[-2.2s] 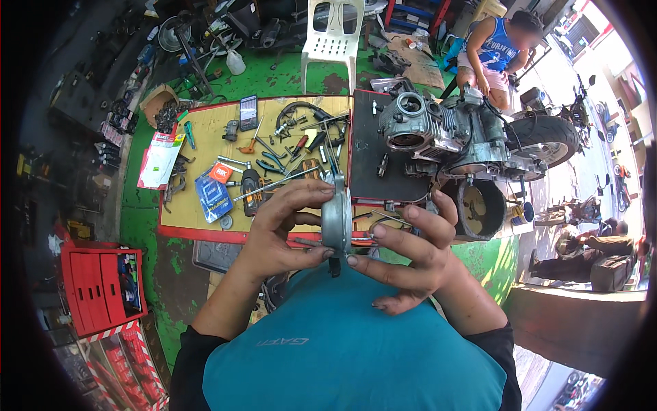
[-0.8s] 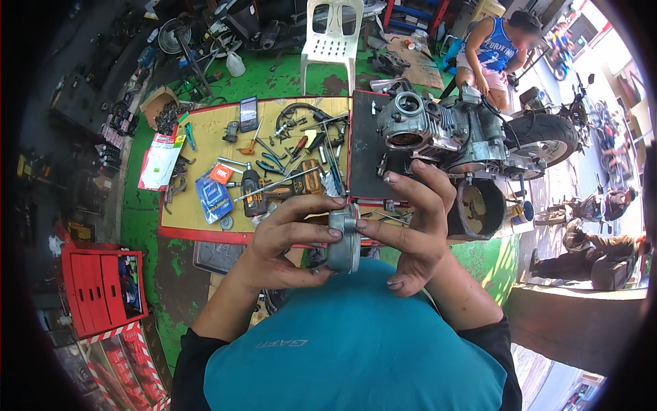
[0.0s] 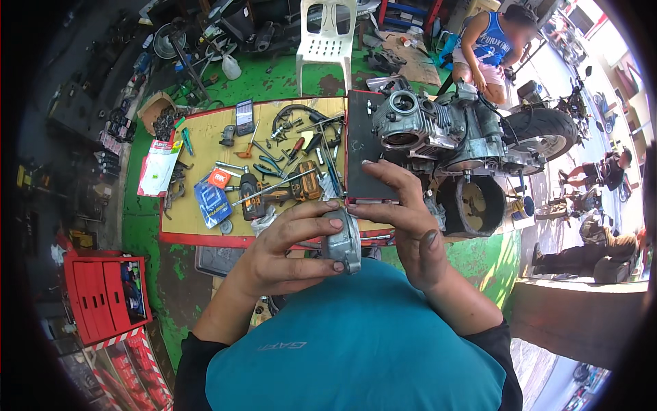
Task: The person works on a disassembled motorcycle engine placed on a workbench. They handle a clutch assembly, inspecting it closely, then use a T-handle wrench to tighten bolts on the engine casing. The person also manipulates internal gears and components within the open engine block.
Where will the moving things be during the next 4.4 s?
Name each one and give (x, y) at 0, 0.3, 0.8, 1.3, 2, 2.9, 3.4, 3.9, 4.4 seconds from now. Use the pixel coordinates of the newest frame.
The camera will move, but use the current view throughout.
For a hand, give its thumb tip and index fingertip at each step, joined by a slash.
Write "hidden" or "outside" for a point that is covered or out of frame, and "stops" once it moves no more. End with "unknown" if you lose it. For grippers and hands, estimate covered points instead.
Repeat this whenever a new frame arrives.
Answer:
round silver cam cover: (344, 238) (337, 234) (316, 216) (228, 234) (227, 220) (379, 169) (403, 161) (403, 155) (402, 154)
left hand: (329, 270)/(341, 267) (324, 265)/(333, 253) (310, 241)/(302, 202) (218, 238)/(217, 232) (217, 224)/(214, 214) (354, 180)/(360, 159) (377, 189)/(380, 168) (373, 158)/(361, 96) (391, 163)/(389, 91)
right hand: (433, 244)/(353, 209) (387, 300)/(357, 228) (357, 278)/(349, 234) (319, 241)/(312, 230) (307, 245)/(318, 230) (360, 190)/(389, 178) (387, 168)/(412, 163) (384, 159)/(414, 159) (383, 162)/(414, 160)

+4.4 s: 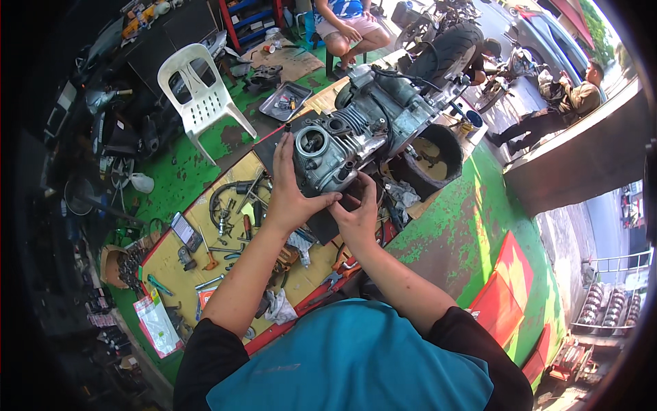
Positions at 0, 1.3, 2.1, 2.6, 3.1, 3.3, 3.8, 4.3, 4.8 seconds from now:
round silver cam cover: (340, 177) (323, 186) (323, 185) (325, 183) (330, 186) (330, 183) stops
left hand: (338, 199)/(288, 134) (325, 206)/(273, 137) (320, 207)/(271, 137) (332, 202)/(275, 133) (315, 211)/(276, 132) (309, 209)/(280, 133) (311, 207)/(283, 130) (319, 195)/(279, 130) (315, 194)/(288, 119)
right hand: (329, 197)/(354, 174) (309, 212)/(344, 175) (311, 209)/(343, 173) (319, 210)/(345, 171) (425, 222)/(447, 185) (366, 173)/(381, 134) (411, 205)/(417, 172) (341, 184)/(365, 161) (306, 202)/(344, 168)

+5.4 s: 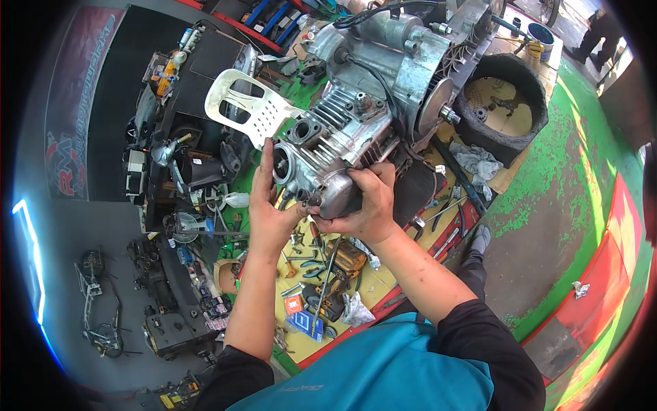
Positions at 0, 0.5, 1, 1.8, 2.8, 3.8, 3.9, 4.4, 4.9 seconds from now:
left hand: (325, 213)/(268, 138) (324, 209)/(268, 137) (307, 217)/(261, 148) (330, 305)/(326, 299) (331, 277)/(325, 276) (320, 297)/(315, 294) (316, 298)/(311, 295) (333, 305)/(336, 297) (328, 299)/(332, 292)
right hand: (318, 214)/(350, 172) (321, 215)/(351, 171) (355, 229)/(386, 186) (445, 258)/(446, 252) (327, 262)/(329, 259) (330, 256)/(330, 255) (327, 255)/(326, 254) (336, 312)/(325, 303) (426, 286)/(426, 275)

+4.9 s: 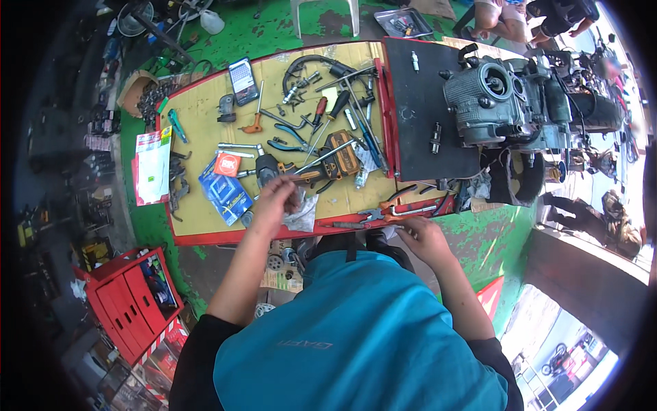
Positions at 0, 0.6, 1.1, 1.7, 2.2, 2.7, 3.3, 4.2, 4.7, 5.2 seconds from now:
orange T-handle wrench: (257, 117) (251, 115) (420, 195) (485, 264) (486, 268) (487, 264) (484, 200) (485, 197) (481, 202) (488, 205)
small steel bolt: hidden hidden hidden (461, 195) (480, 238) (484, 227) (481, 119) (490, 123) (501, 128) (501, 129)
left hand: (290, 185)/(297, 179) (256, 120)/(245, 127) (413, 207)/(412, 198) (456, 198)/(459, 180) (482, 232)/(485, 227) (483, 229)/(488, 214) (477, 133)/(477, 132) (483, 152)/(488, 145) (490, 194)/(492, 177) (498, 188)/(491, 177)
right hand: (399, 233)/(400, 224) (411, 247)/(412, 241) (391, 240)/(421, 186) (476, 278)/(480, 258) (486, 278)/(480, 266) (487, 273)/(480, 261) (489, 219)/(489, 206) (488, 214)/(496, 202) (507, 222)/(446, 238) (487, 232)/(481, 226)

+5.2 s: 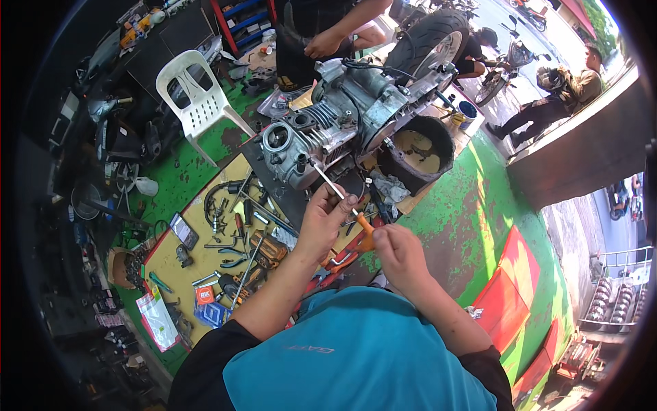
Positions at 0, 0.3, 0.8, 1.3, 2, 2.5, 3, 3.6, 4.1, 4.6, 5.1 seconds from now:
orange T-handle wrench: (357, 216) (365, 217) (365, 216) (367, 219) (361, 218) (360, 214) (358, 210) (357, 211) (390, 244) (390, 246) (383, 245)
left hand: (353, 198)/(346, 193) (361, 214)/(351, 197) (366, 219)/(352, 191) (365, 212)/(351, 191) (361, 203)/(353, 187) (338, 185)/(345, 180) (332, 180)/(340, 177) (330, 177)/(335, 176) (332, 246)/(333, 233) (316, 224)/(320, 219) (322, 234)/(324, 224)
right hand: (368, 236)/(373, 232) (401, 222)/(380, 236) (397, 223)/(381, 238) (394, 227)/(385, 246) (368, 258)/(378, 230) (370, 270)/(355, 237) (375, 262)/(362, 227) (373, 254)/(391, 224) (400, 252)/(397, 240) (401, 255)/(396, 244) (396, 249)/(389, 241)

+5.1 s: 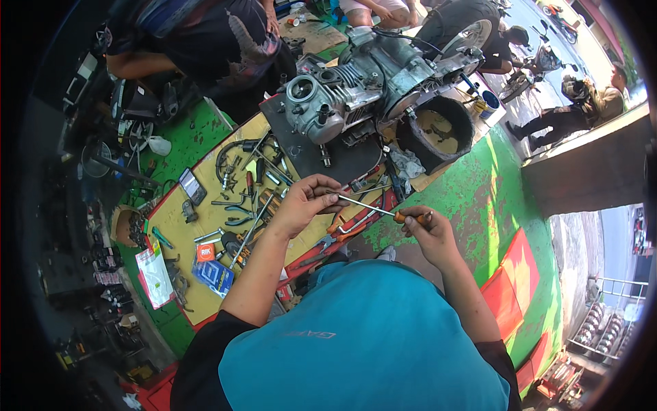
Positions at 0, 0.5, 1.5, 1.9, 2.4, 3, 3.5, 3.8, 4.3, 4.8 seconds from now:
orange T-handle wrench: (394, 215) (372, 191) (365, 197) (369, 197) (372, 196) (362, 194) stops
small steel bolt: (332, 193) (330, 148) (333, 145) (334, 146) (337, 146) (333, 146) stops
left hand: (334, 195)/(337, 185) (329, 151)/(337, 147) (366, 189)/(372, 189) (372, 184)/(369, 183) (373, 190)/(367, 186) (359, 174)/(366, 178) (350, 168)/(357, 178) stops
right hand: (407, 220)/(401, 212) (378, 201)/(375, 192) (392, 203)/(387, 214) (372, 217)/(377, 206) (373, 226)/(374, 199) (381, 233)/(372, 205) (381, 227)/(375, 204) (374, 229)/(370, 202) (380, 221)/(384, 208) (372, 210)/(379, 212)

